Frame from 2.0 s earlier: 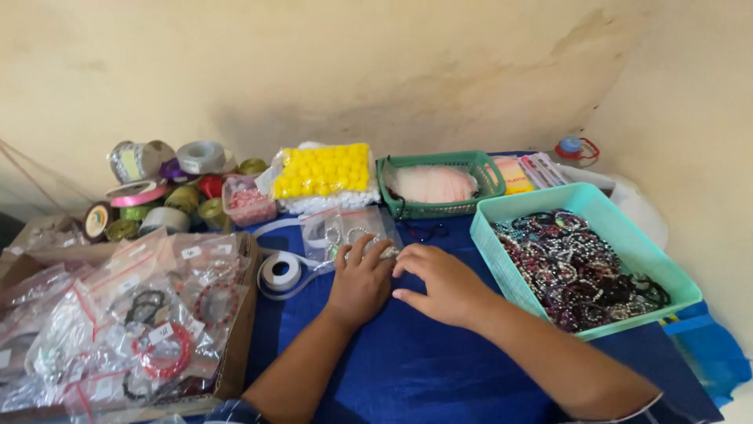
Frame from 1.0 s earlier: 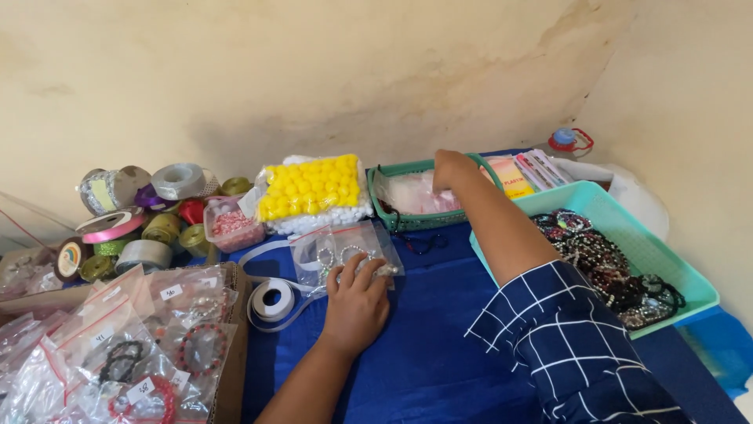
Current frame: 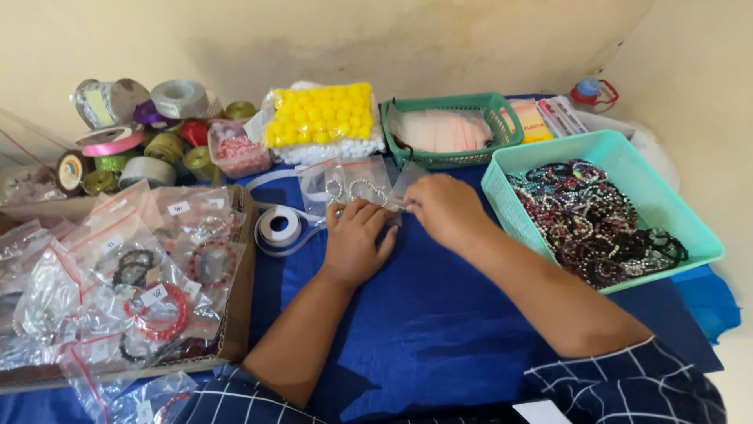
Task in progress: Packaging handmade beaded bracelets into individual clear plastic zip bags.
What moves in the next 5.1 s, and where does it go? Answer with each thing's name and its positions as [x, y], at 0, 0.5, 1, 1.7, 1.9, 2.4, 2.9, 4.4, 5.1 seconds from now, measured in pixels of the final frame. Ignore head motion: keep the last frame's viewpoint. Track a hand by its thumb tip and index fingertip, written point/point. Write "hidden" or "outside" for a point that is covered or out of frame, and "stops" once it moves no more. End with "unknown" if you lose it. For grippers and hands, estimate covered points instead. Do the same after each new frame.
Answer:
clear plastic zip bag: [408, 185] [411, 209] [406, 223] [404, 219] [404, 209] [398, 228] [397, 229] [401, 209] [391, 212]
left hand: [394, 229]/[391, 217] [395, 233]/[388, 227] [391, 230]/[387, 227] [388, 226]/[381, 217] [384, 218]/[376, 215] [381, 215]/[375, 222] [387, 220]/[373, 235] [370, 208]/[374, 203] [393, 226]/[376, 194]
right hand: [412, 209]/[413, 209] [399, 236]/[407, 233] [407, 223]/[410, 219] [416, 223]/[406, 225] [428, 209]/[419, 210] [419, 214]/[420, 216] [422, 217]/[423, 212] [431, 209]/[426, 200] [427, 209]/[423, 191]

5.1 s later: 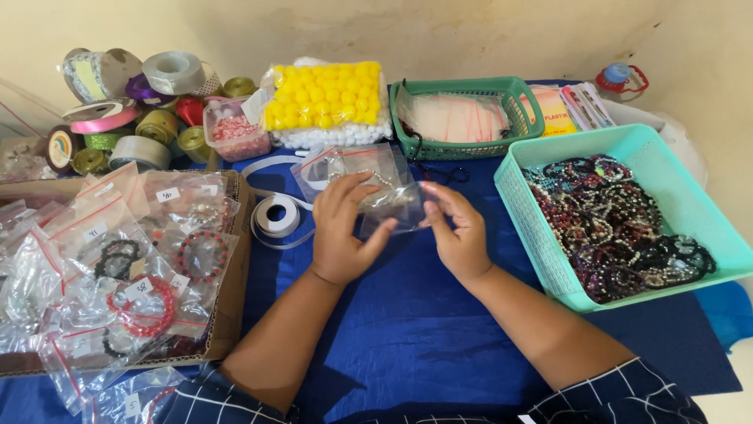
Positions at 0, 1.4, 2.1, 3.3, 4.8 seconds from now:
clear plastic zip bag: [392, 207] [395, 222] stops
silver and dark beaded bracelet: hidden hidden hidden [600, 187] [411, 219]
left hand: [393, 223]/[376, 188] [409, 238]/[399, 196] [406, 236]/[398, 198] [403, 236]/[398, 199] [398, 242]/[394, 196]
right hand: [430, 204]/[427, 185] [515, 189]/[518, 175] [593, 224]/[600, 220] [619, 168]/[606, 176] [414, 227]/[402, 204]

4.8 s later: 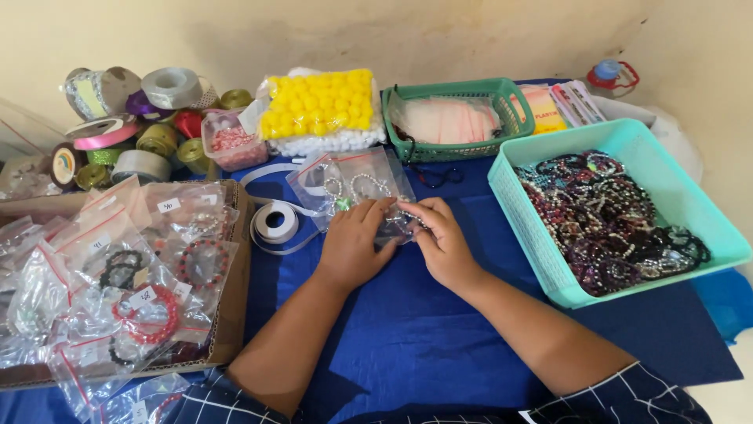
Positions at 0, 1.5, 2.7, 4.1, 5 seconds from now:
clear plastic zip bag: [397, 225] [395, 227] [406, 220] [403, 231] [403, 259]
silver and dark beaded bracelet: [409, 220] [394, 226] [401, 222] [403, 245] [398, 271]
left hand: [397, 243]/[391, 199] [404, 243]/[399, 198] [410, 247]/[390, 187] [397, 231]/[399, 231] [398, 232]/[400, 229]
right hand: [412, 227]/[399, 206] [413, 224]/[412, 220] [417, 220]/[430, 188] [412, 226]/[423, 201] [410, 230]/[425, 194]

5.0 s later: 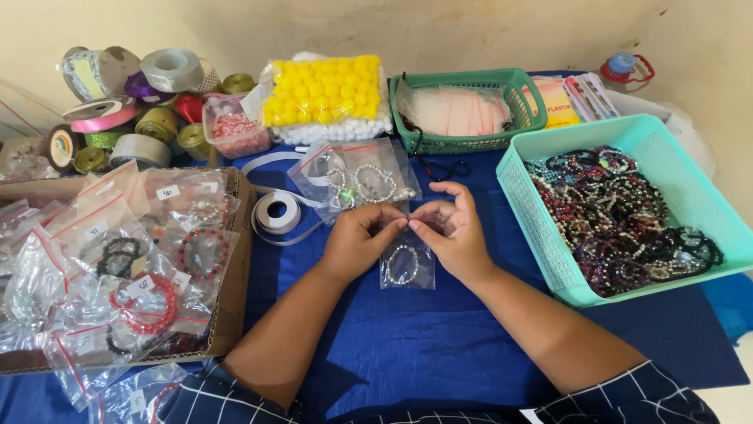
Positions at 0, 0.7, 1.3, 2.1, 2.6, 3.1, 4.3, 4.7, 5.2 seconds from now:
clear plastic zip bag: [407, 253] [404, 247] [408, 239] [409, 244] [383, 195] [369, 188] [359, 185] stops
silver and dark beaded bracelet: [401, 265] [401, 260] [403, 253] [407, 259] [393, 206] [376, 188] stops
left hand: [402, 226]/[404, 222] [398, 218]/[397, 215] [388, 210]/[390, 209] [402, 223]/[399, 199] [381, 204]/[361, 175] [356, 192]/[347, 164] [365, 193]/[354, 157] [371, 198]/[357, 163] [372, 200]/[361, 168]
right hand: [414, 224]/[431, 186] [420, 216]/[440, 185] [432, 207]/[456, 181] [422, 214]/[442, 187] [432, 206]/[452, 181] [430, 208]/[451, 181] [443, 154]/[452, 136] [454, 120]/[474, 119] [449, 123]/[466, 114]

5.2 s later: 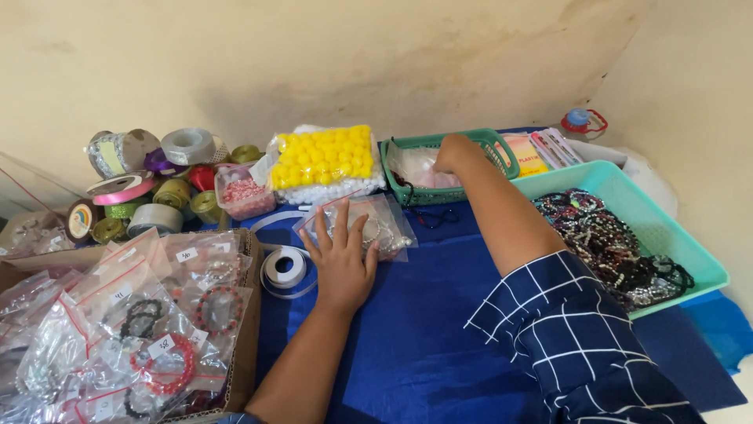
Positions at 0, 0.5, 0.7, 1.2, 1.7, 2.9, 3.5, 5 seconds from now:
clear plastic zip bag: hidden [431, 150] [415, 156] [391, 235] [402, 247] [399, 255] stops
left hand: [376, 244]/[364, 216] [377, 244]/[366, 217] [380, 244]/[376, 220] [392, 250]/[388, 232] [380, 247]/[389, 237] [414, 280]/[405, 230] [413, 279]/[400, 228] [408, 276]/[405, 232]
right hand: [436, 171]/[450, 162] [440, 155]/[440, 153] [427, 163]/[428, 162] [397, 265]/[400, 261] [421, 240]/[422, 224] [413, 251]/[412, 255] [418, 248]/[412, 249] [412, 256]/[410, 248]

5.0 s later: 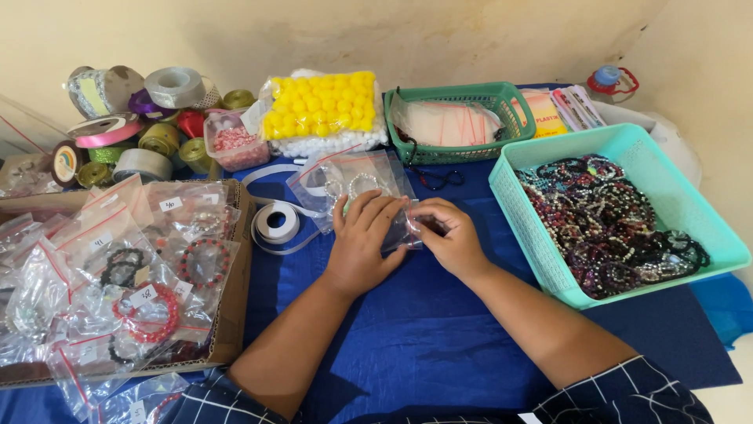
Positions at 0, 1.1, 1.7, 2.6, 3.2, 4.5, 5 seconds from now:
purple beaded bracelet: hidden hidden hidden hidden hidden [585, 191] [574, 209]
right hand: [412, 226]/[410, 218] [421, 213]/[421, 226] [427, 210]/[420, 221] [514, 182]/[521, 169] [568, 232]/[564, 226] [599, 168]/[581, 179] [584, 162]/[568, 165]

